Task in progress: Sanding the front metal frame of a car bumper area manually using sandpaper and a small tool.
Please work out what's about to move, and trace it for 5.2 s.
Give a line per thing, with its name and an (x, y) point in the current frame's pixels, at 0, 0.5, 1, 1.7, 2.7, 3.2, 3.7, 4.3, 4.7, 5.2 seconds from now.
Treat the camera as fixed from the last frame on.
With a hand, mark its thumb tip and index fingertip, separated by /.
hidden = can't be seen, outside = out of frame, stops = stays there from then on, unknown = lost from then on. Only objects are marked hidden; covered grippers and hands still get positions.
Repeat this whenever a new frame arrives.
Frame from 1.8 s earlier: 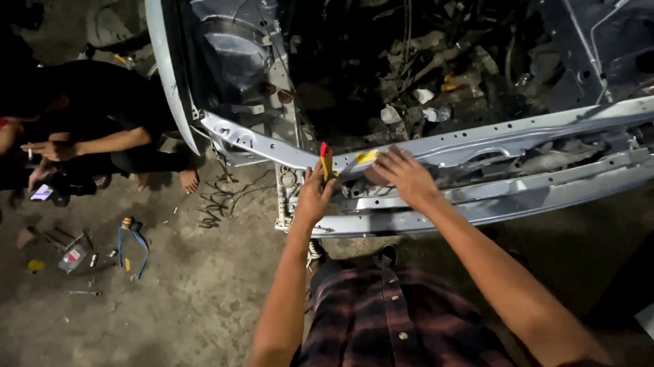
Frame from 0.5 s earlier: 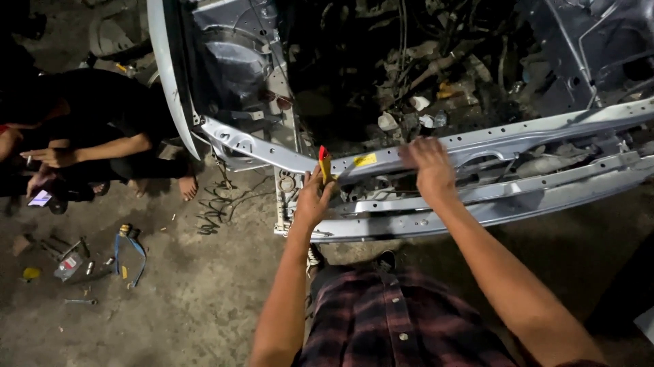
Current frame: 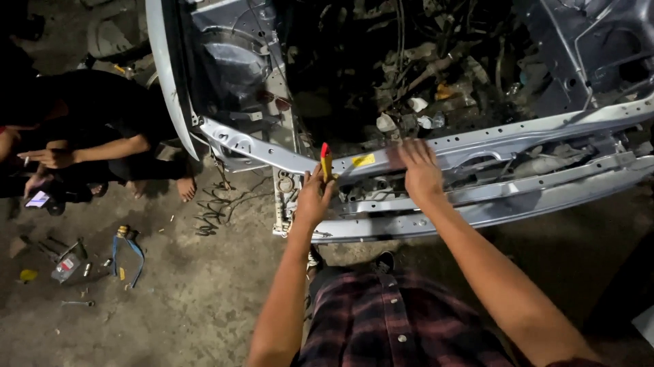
yellow brush with red tip: (326, 164) (366, 159) (365, 159) (365, 159) (366, 161) (405, 157) (432, 155) stops
reddish-brown sandpaper piece: (401, 155) (392, 159) (387, 170) (426, 150) (406, 165) (440, 169) (460, 179) (467, 167) (463, 168) (461, 168)
left hand: (334, 185)/(329, 180) (368, 177)/(364, 164) (368, 178)/(366, 170) (368, 179)/(366, 170) (365, 178)/(364, 173) (409, 175)/(402, 167) (438, 174)/(428, 166) (435, 176)/(425, 157) (436, 175)/(427, 157) (437, 177)/(427, 170)
right hand: (409, 168)/(400, 146) (403, 173)/(394, 156) (394, 181)/(382, 167) (429, 171)/(430, 139) (419, 173)/(404, 154) (449, 177)/(436, 159) (468, 183)/(454, 165) (477, 170)/(470, 149) (473, 175)/(461, 159) (468, 177)/(459, 155)

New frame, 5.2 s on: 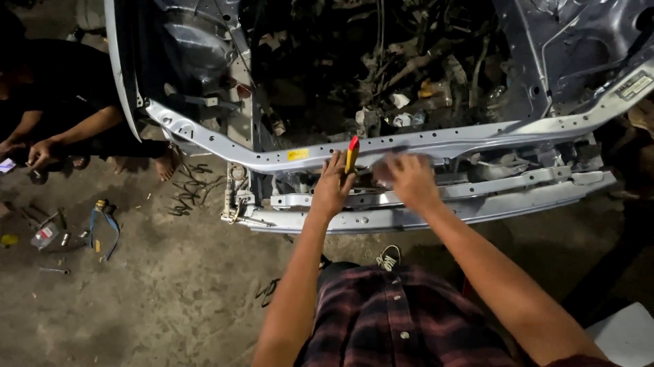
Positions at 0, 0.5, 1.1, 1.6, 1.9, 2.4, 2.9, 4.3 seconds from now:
yellow brush with red tip: (352, 156) (375, 172) (359, 174) (354, 175) (353, 173) (363, 172) (359, 172) (363, 177)
reddish-brown sandpaper piece: (385, 170) (431, 159) (396, 175) (399, 181) (419, 165) (421, 168) (426, 156) (416, 200)
left hand: (353, 177)/(348, 169) (381, 188)/(376, 179) (371, 187)/(366, 185) (367, 189)/(360, 183) (366, 188)/(359, 182) (376, 191)/(366, 184) (371, 188)/(364, 180) (378, 192)/(371, 186)
right hand: (392, 180)/(383, 157) (437, 171)/(434, 153) (396, 179)/(392, 170) (408, 187)/(401, 163) (426, 171)/(426, 160) (434, 175)/(429, 166) (431, 173)/(432, 149) (427, 207)/(415, 194)

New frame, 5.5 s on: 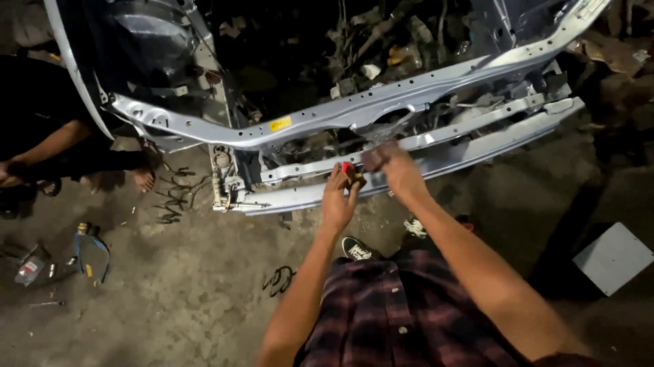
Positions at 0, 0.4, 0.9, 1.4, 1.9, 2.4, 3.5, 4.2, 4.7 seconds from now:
yellow brush with red tip: (349, 174) (374, 166) (455, 139) (452, 132) (451, 132) (453, 129) (442, 141) (390, 161) (370, 170)
reddish-brown sandpaper piece: (374, 159) (425, 145) (478, 131) (499, 122) (533, 103) (524, 103) (495, 112) (426, 144) (405, 149)
left hand: (358, 182)/(354, 174) (384, 175)/(379, 166) (467, 146)/(457, 140) (466, 142)/(453, 133) (465, 143)/(450, 129) (468, 140)/(456, 131) (451, 150)/(438, 136) (398, 170)/(394, 161) (377, 177)/(374, 170)
right hand: (384, 167)/(374, 161) (438, 154)/(427, 137) (493, 140)/(480, 127) (510, 128)/(498, 119) (545, 113)/(538, 95) (531, 112)/(526, 92) (504, 122)/(496, 104) (436, 156)/(424, 143) (410, 152)/(400, 139)

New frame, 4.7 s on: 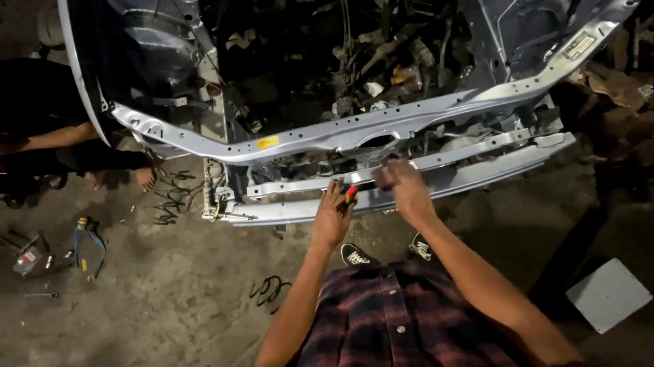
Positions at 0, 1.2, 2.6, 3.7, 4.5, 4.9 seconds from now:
yellow brush with red tip: (349, 196) (326, 197) (475, 160) (488, 151) (532, 100) (528, 94)
reddish-brown sandpaper piece: (386, 176) (373, 179) (485, 155) (504, 149) (562, 81) (559, 86)
left hand: (355, 203)/(353, 196) (332, 208)/(330, 198) (482, 169)/(476, 162) (499, 164)/(489, 152) (542, 109)/(533, 97) (540, 106)/(530, 97)
right hand: (391, 179)/(383, 166) (386, 191)/(371, 175) (494, 163)/(485, 149) (510, 161)/(497, 155) (571, 86)/(569, 65) (567, 96)/(560, 80)

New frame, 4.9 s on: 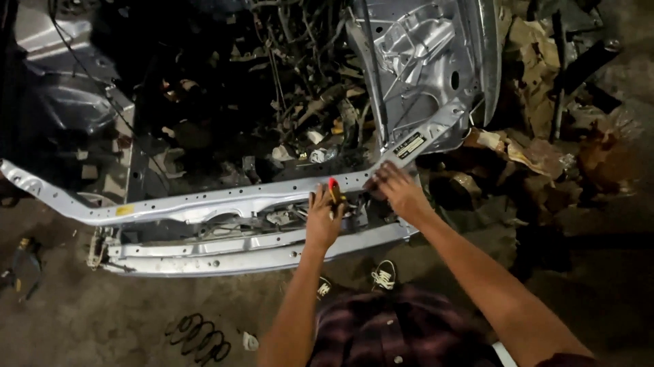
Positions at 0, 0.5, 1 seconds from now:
reddish-brown sandpaper piece: (376, 183) (377, 185) (388, 176)
right hand: (384, 193)/(375, 179) (388, 200)/(376, 179) (395, 180)/(391, 169)

